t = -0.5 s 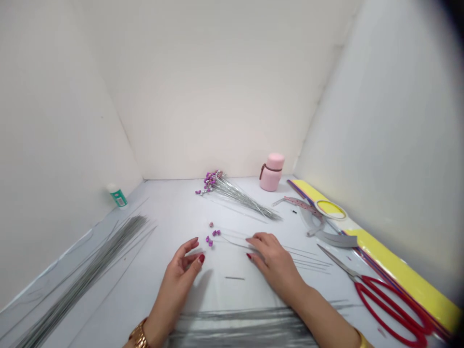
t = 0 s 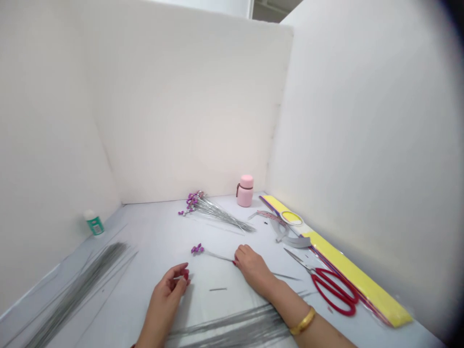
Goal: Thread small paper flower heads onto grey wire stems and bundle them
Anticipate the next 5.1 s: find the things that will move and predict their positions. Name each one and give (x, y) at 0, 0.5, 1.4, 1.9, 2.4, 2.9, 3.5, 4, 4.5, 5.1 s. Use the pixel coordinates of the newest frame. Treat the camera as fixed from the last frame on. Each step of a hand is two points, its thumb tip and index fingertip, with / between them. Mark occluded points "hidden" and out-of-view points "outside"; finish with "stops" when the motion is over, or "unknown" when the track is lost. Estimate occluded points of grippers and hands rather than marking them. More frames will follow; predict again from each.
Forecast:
small bunch of purple flower stems: (233, 260) (212, 225) stops
bundle of grey wire stems: (236, 327) (236, 327) (226, 337) outside outside outside outside outside outside outside
left hand: (189, 274)/(187, 266) (187, 275)/(192, 268) (190, 279)/(196, 272) (203, 347)/outside outside outside outside outside outside outside
right hand: (235, 261)/(236, 262) (216, 231)/(217, 226) (254, 328)/(245, 299) (254, 337)/(260, 337) outside/(265, 343) (258, 343)/(264, 344) (257, 342)/outside (253, 343)/(267, 347) (253, 340)/(267, 346) (272, 314)/(271, 296)

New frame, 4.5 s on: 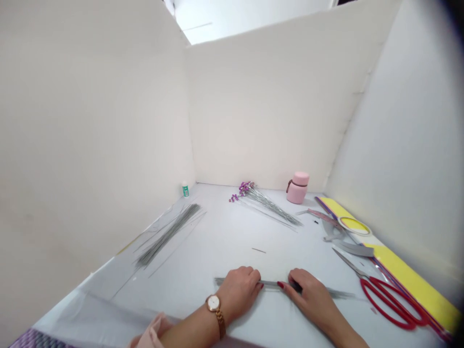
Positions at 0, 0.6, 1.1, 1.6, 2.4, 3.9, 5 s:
bundle of grey wire stems: (272, 285) (201, 242) (193, 225) stops
single grey wire: hidden (272, 292) (272, 292) (272, 292) (272, 292) (298, 269) hidden
metal needle: (259, 250) (259, 250) (259, 250) (273, 249) (296, 248) stops
stack of coloured paper: (375, 247) (375, 247) (375, 247) (375, 247) (381, 254) (423, 245) (255, 223)
clear plastic wrapper: (375, 247) (375, 247) (375, 247) (375, 247) (381, 254) (423, 245) (255, 223)
roll of white tape: (355, 225) (355, 225) (355, 225) (355, 225) (351, 222) (333, 224) (333, 224)
left hand: (261, 285)/(258, 285) (200, 247)/(203, 251) (209, 244)/(210, 238) (266, 246)/(264, 253) (293, 243)/(299, 250) (296, 268)/(299, 273) (252, 208)/(253, 210)
right hand: (282, 281)/(293, 290) (301, 271)/(304, 263) (281, 246)/(276, 244) (268, 252)/(270, 254) (340, 223)/(343, 219) (441, 255)/(436, 248) (290, 224)/(272, 232)

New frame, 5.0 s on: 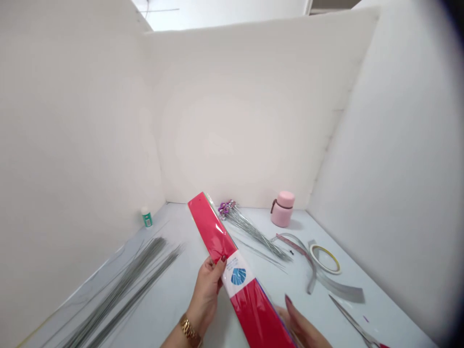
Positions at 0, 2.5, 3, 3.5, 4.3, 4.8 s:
stack of coloured paper: (236, 274) (219, 278) (222, 277) (217, 282) (208, 267) (213, 266)
clear plastic wrapper: (236, 274) (222, 288) (224, 287) (219, 291) (217, 283) (221, 277)
left hand: (230, 258)/(232, 256) (216, 268)/(212, 262) (215, 262)/(212, 258) (209, 258)/(207, 256) (198, 252)/(195, 250) (201, 253)/(198, 251)
right hand: (285, 299)/(259, 311) outside outside outside outside (271, 337)/(271, 343)

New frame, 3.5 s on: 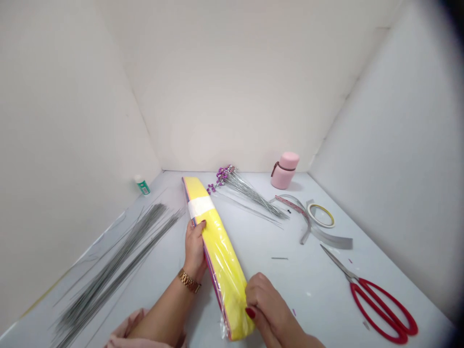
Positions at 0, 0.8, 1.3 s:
stack of coloured paper: (214, 242) (204, 229) (208, 227)
clear plastic wrapper: (216, 249) (214, 242) (216, 236)
left hand: (206, 221)/(204, 218) (195, 215)/(192, 214) (198, 216)/(195, 214)
right hand: (252, 310)/(253, 322) (273, 317)/(265, 327) (265, 281)/(265, 284)

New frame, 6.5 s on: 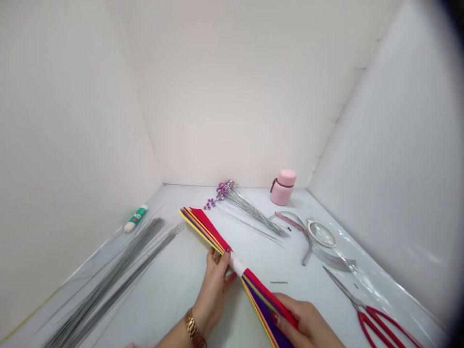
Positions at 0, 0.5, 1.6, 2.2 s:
stack of coloured paper: (243, 274) (249, 275) (251, 283) (252, 282)
left hand: (226, 253)/(224, 244) (254, 269)/(225, 248) (258, 284)/(235, 255) (255, 295)/(237, 256)
right hand: (274, 315)/(258, 300) (274, 294)/(257, 286) (273, 301)/(258, 290) (276, 295)/(263, 286)

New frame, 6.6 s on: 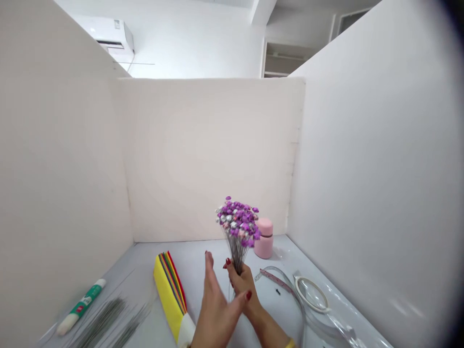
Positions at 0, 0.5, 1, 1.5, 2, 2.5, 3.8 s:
bouquet of purple and silver paper flowers: (238, 242) (235, 244) (232, 246) (228, 244) (230, 248) (229, 248) (227, 258)
left hand: (237, 288)/(211, 257) (242, 257)/(240, 249) (236, 262)/(236, 249) (230, 256)/(228, 246) (231, 258)/(227, 249) (229, 261)/(230, 253) (242, 275)/(242, 279)
right hand: (225, 263)/(223, 269) (224, 286)/(219, 279) unknown

